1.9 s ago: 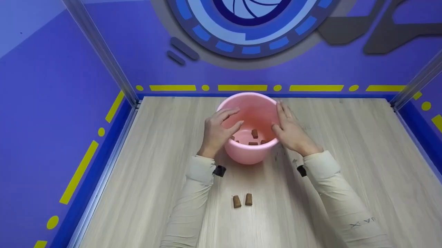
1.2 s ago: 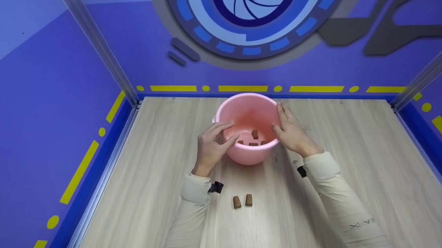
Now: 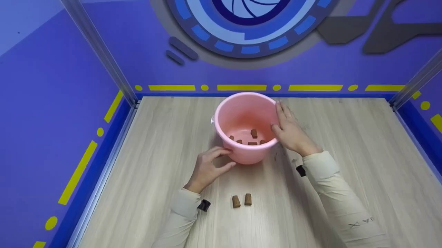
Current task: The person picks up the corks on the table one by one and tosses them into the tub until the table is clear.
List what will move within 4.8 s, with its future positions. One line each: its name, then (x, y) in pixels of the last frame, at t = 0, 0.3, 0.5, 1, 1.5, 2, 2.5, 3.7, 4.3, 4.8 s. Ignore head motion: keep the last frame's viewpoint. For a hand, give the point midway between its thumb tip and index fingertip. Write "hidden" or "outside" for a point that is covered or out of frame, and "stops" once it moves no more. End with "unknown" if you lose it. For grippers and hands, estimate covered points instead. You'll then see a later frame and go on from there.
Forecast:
brown cork: (236, 201) (236, 201) (236, 201) (236, 201) (236, 201) (236, 201) (238, 199) (247, 162) (247, 139) (250, 127)
left hand: (236, 161) (242, 173) (243, 180) (244, 196) (243, 207) (240, 205) (242, 202) (252, 164) (252, 140) (253, 130)

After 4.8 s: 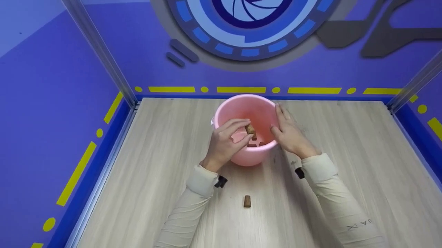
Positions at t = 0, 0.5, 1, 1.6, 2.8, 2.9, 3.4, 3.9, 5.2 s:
brown cork: (249, 129) (249, 125) (244, 129) (239, 133) stops
left hand: (253, 131) (252, 127) (252, 127) (253, 128) (254, 149) (252, 153) (252, 172) (254, 195) (252, 205)

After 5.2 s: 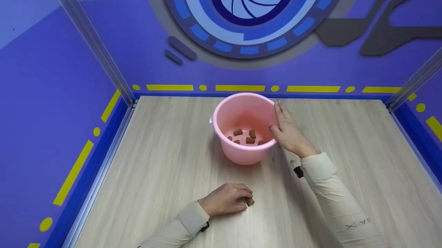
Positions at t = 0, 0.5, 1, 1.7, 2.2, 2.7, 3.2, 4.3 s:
brown cork: (249, 201) (251, 202) (251, 201) (252, 184) (252, 169) (246, 147) (242, 128) hidden
left hand: (251, 204) (255, 207) (255, 205) (256, 186) (255, 171) (250, 148) (245, 130) (246, 126)

